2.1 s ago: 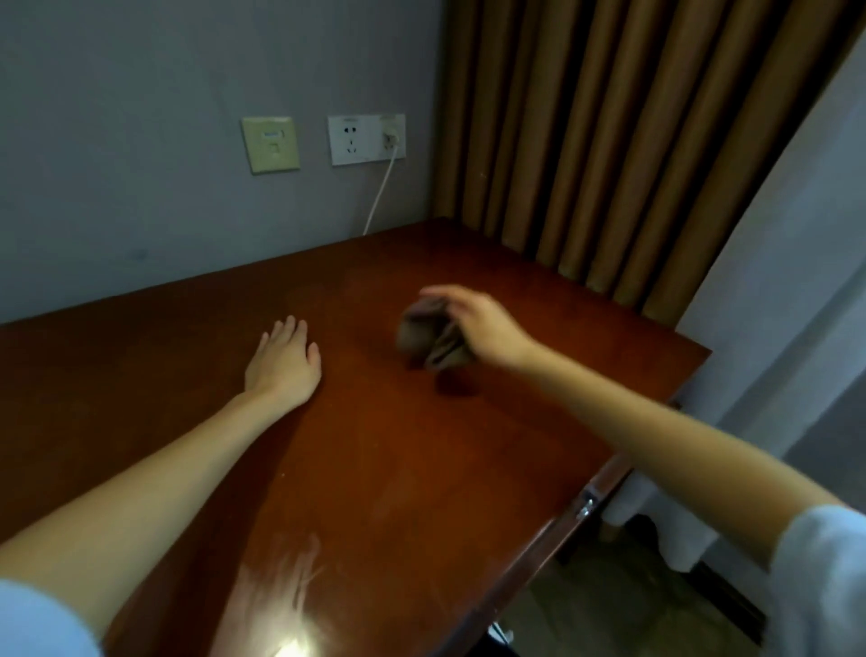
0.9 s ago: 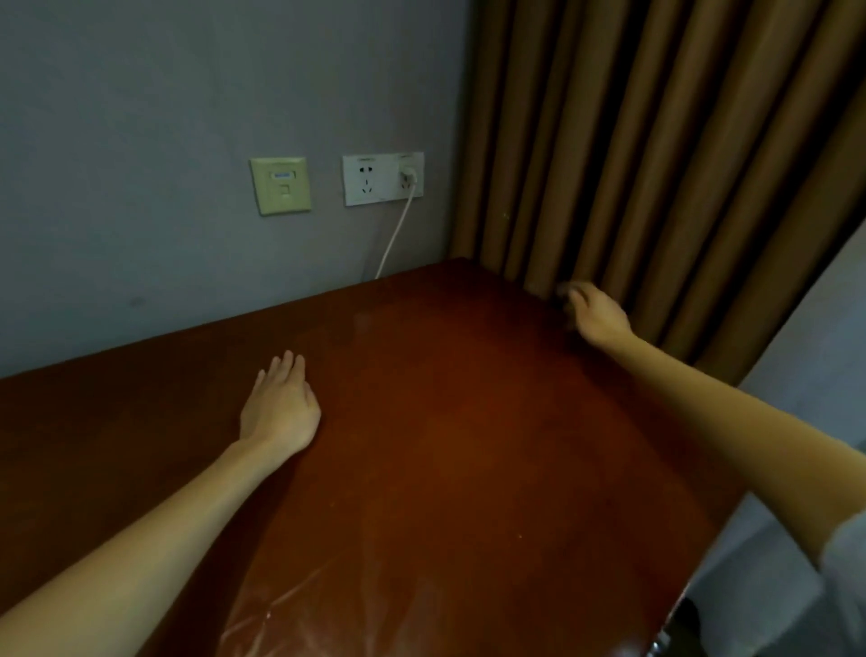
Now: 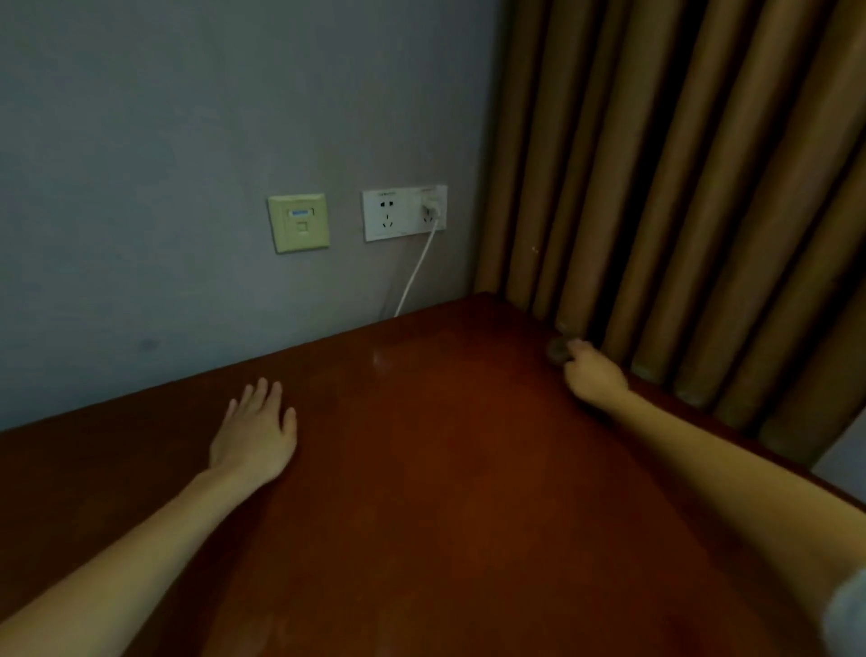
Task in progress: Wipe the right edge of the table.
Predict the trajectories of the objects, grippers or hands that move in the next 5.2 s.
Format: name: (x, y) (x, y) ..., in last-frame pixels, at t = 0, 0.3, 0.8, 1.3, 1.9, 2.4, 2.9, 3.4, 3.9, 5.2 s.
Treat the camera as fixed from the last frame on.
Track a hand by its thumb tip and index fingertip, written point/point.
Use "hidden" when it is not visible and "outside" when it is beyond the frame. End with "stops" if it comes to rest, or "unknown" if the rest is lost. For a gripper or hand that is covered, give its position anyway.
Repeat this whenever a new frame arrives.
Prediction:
brown-gray cleaning rag: (562, 351) (466, 328) (456, 341) (347, 331) (510, 369) (393, 353) (24, 444) (430, 365) outside outside
left hand: (291, 402)/(272, 375) (291, 395)/(276, 367) (292, 394)/(275, 367) (290, 395)/(271, 365) (230, 475)/(213, 433) outside outside outside outside outside
right hand: (570, 362)/(569, 339) (453, 341)/(455, 334) (461, 351)/(450, 345) (343, 336)/(344, 331) (512, 380)/(504, 366) (389, 355)/(388, 349) (44, 439)/(38, 435) (432, 375)/(425, 362) outside outside

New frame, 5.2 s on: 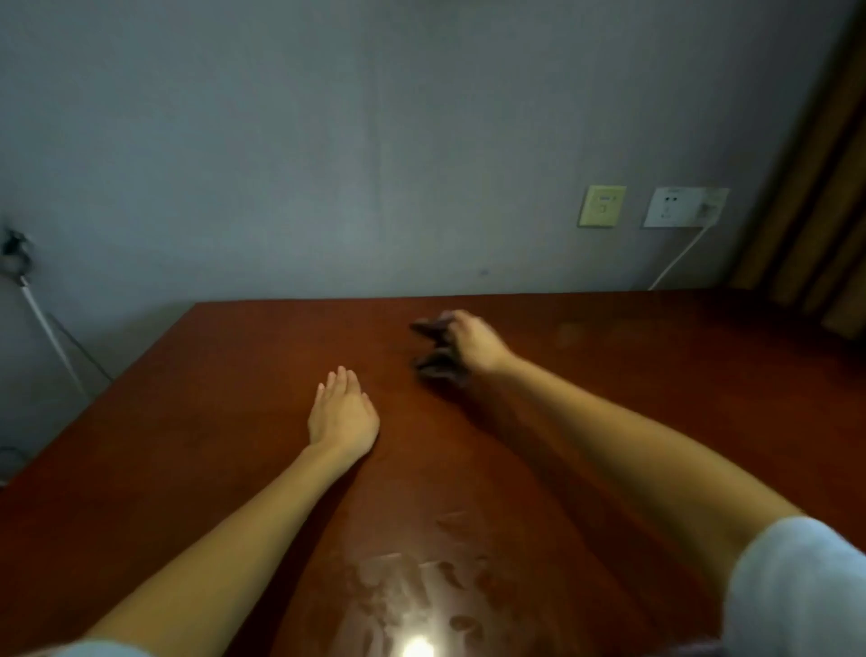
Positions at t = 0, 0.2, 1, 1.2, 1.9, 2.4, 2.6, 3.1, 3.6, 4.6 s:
brown-gray cleaning rag: (441, 350) (655, 357) (447, 374) (358, 399) (685, 426) (327, 433) (449, 370) (559, 383) (442, 413) (484, 464)
left hand: (361, 388)/(346, 364) (362, 389)/(347, 366) (362, 409)/(351, 379) (345, 428)/(334, 395) (343, 431)/(333, 402) (310, 449)/(301, 413) (312, 447)/(300, 411) (321, 444)/(304, 413) stops
right hand: (443, 334)/(430, 334) (647, 325)/(642, 324) (423, 369)/(450, 354) (353, 397)/(354, 387) (688, 421)/(699, 411) (326, 442)/(325, 423) (455, 369)/(440, 361) (552, 383)/(557, 369) (432, 386)/(420, 389) (485, 424)/(464, 416)

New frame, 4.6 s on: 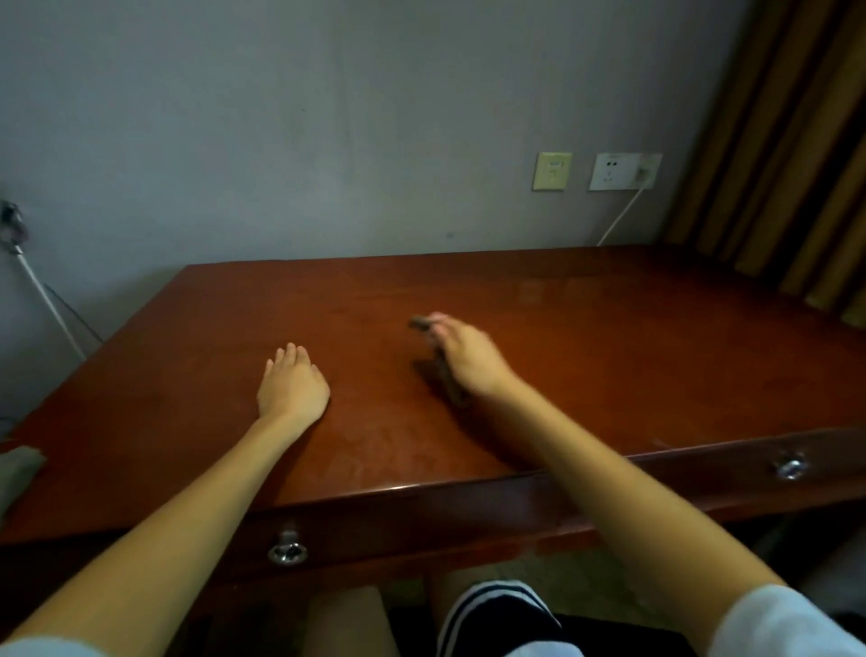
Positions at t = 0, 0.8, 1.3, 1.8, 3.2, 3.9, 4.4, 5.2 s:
brown-gray cleaning rag: (441, 360) (374, 411) (514, 406) (204, 457) outside (258, 376) outside (193, 344)
left hand: (310, 362)/(295, 344) (310, 366)/(297, 347) (302, 387)/(287, 362) (179, 411)/(172, 375) outside outside outside (32, 458)/outside
right hand: (439, 327)/(425, 327) (380, 409)/(380, 385) (515, 404)/(526, 376) (202, 463)/(210, 419) outside (259, 380)/(278, 355) outside (194, 353)/(209, 336)

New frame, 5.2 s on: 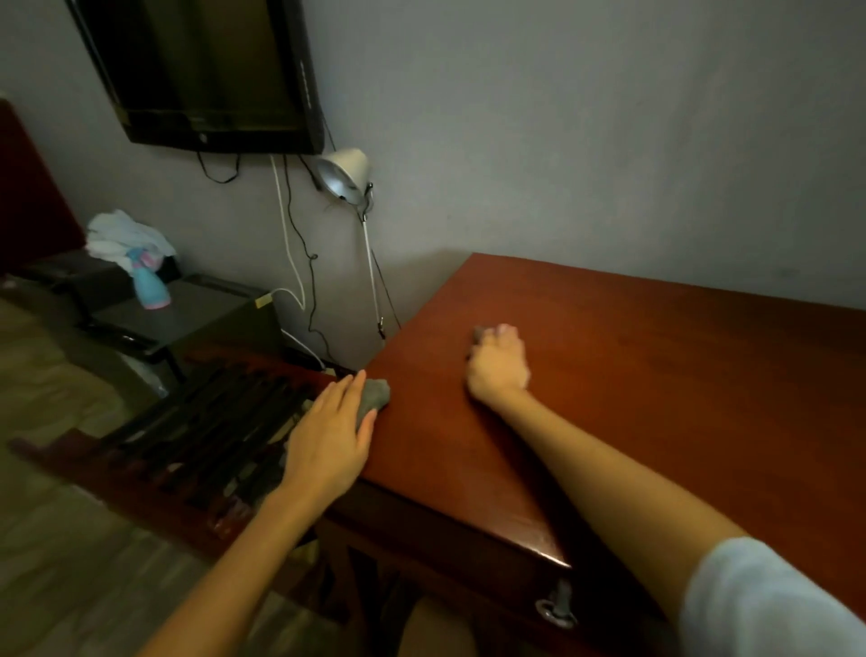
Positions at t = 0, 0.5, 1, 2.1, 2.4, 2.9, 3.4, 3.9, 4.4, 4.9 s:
brown-gray cleaning rag: (480, 337) (460, 333) (487, 455) (507, 328) (353, 352) (680, 324) (508, 309) (452, 289) (642, 304) (388, 335)
left hand: (372, 405)/(359, 365) (369, 404)/(354, 365) (371, 409)/(355, 371) (406, 368)/(380, 340) (394, 374)/(360, 346) (475, 358)/(441, 326) (457, 344)/(415, 319) stops
right hand: (481, 347)/(492, 332) (467, 320)/(458, 304) (486, 471)/(506, 426) (495, 323)/(528, 307) (349, 346)/(354, 356) (664, 278)/(666, 304) (520, 301)/(527, 279) (463, 262)/(457, 273) (650, 298)/(658, 286) (378, 324)/(401, 336)

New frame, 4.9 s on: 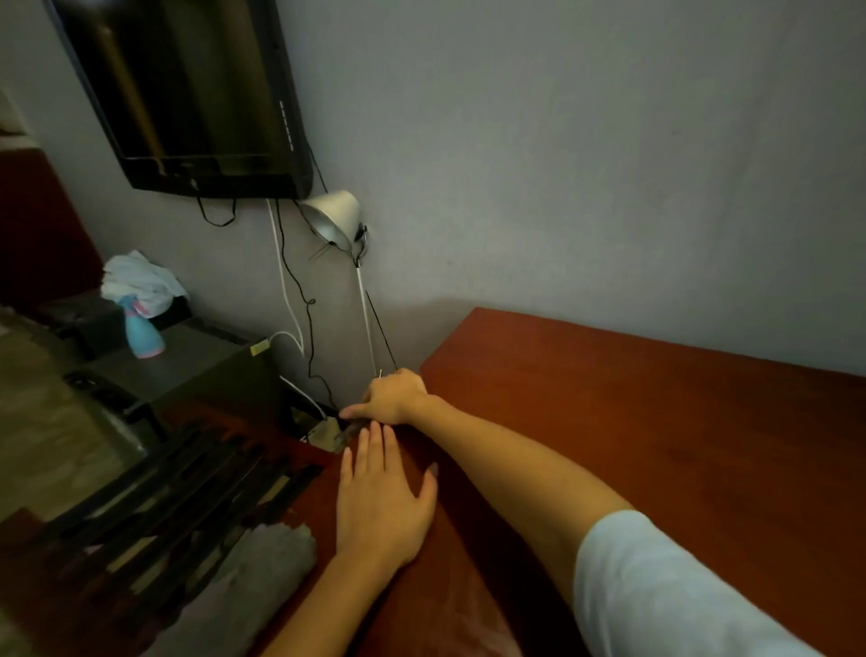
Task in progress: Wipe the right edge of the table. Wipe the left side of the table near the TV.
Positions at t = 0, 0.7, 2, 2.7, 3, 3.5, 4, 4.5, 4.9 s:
brown-gray cleaning rag: (359, 421) (603, 358) (515, 327) (433, 363) (485, 398) (607, 435) (652, 463) stops
folded gray-green cloth: (238, 592) (238, 592) (238, 592) (238, 592) (238, 592) (238, 592) outside (290, 519) (276, 547)
left hand: (431, 452)/(383, 409) (434, 438)/(386, 400) (437, 409)/(389, 376) (431, 416)/(391, 372) (434, 461)/(415, 407) (255, 643)/(209, 560) outside/(119, 651) (187, 619)/(179, 585) (190, 640)/(206, 608)
right hand: (343, 411)/(378, 419) (610, 351)/(629, 346) (485, 327)/(510, 312) (425, 375)/(414, 357) (522, 401)/(482, 392) (605, 479)/(612, 441) outside/(126, 653) (205, 544)/(198, 530) (165, 583)/(162, 562)

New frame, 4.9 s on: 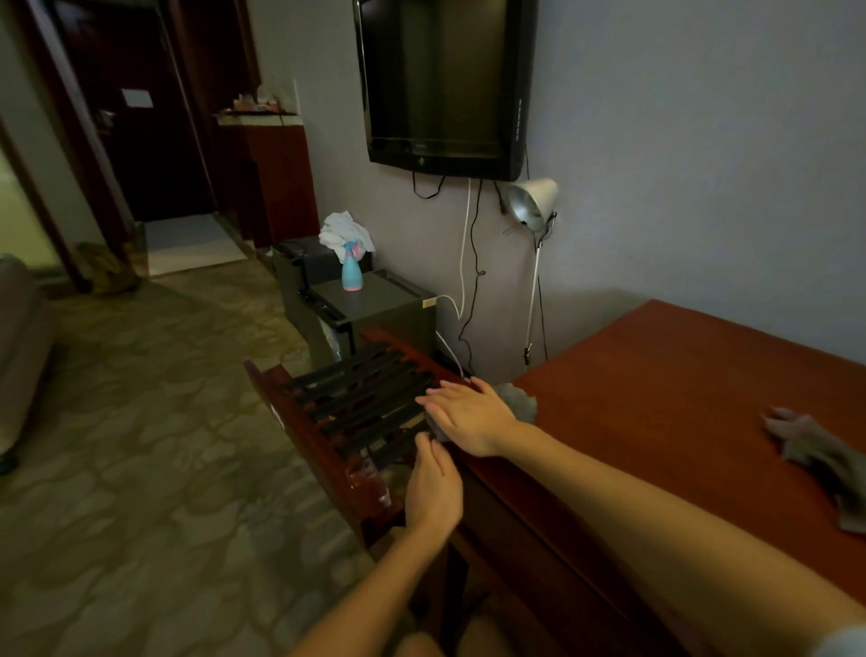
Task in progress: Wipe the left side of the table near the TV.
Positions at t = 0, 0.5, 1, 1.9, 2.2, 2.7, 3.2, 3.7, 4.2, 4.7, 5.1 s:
folded gray-green cloth: (487, 412) (534, 414) (541, 378) (582, 363) (594, 406) (564, 388) (605, 406) (579, 368) (597, 375) (601, 337) (590, 358)
left hand: (437, 441)/(437, 433) (458, 419)/(453, 407) (456, 416)/(451, 398) (502, 397)/(489, 391) (500, 396)/(487, 394) (493, 393)/(488, 390) (493, 395)/(489, 392) (491, 394)/(490, 393) (544, 369)/(541, 351) (552, 365)/(539, 360) (552, 367)/(540, 363)
right hand: (430, 402)/(417, 396) (474, 399)/(464, 381) (495, 362)/(485, 358) (540, 345)/(532, 336) (537, 385)/(528, 364) (521, 370)/(513, 352) (550, 385)/(542, 363) (533, 351)/(527, 338) (596, 360)/(572, 345) (602, 327)/(592, 311) (593, 359)/(582, 325)

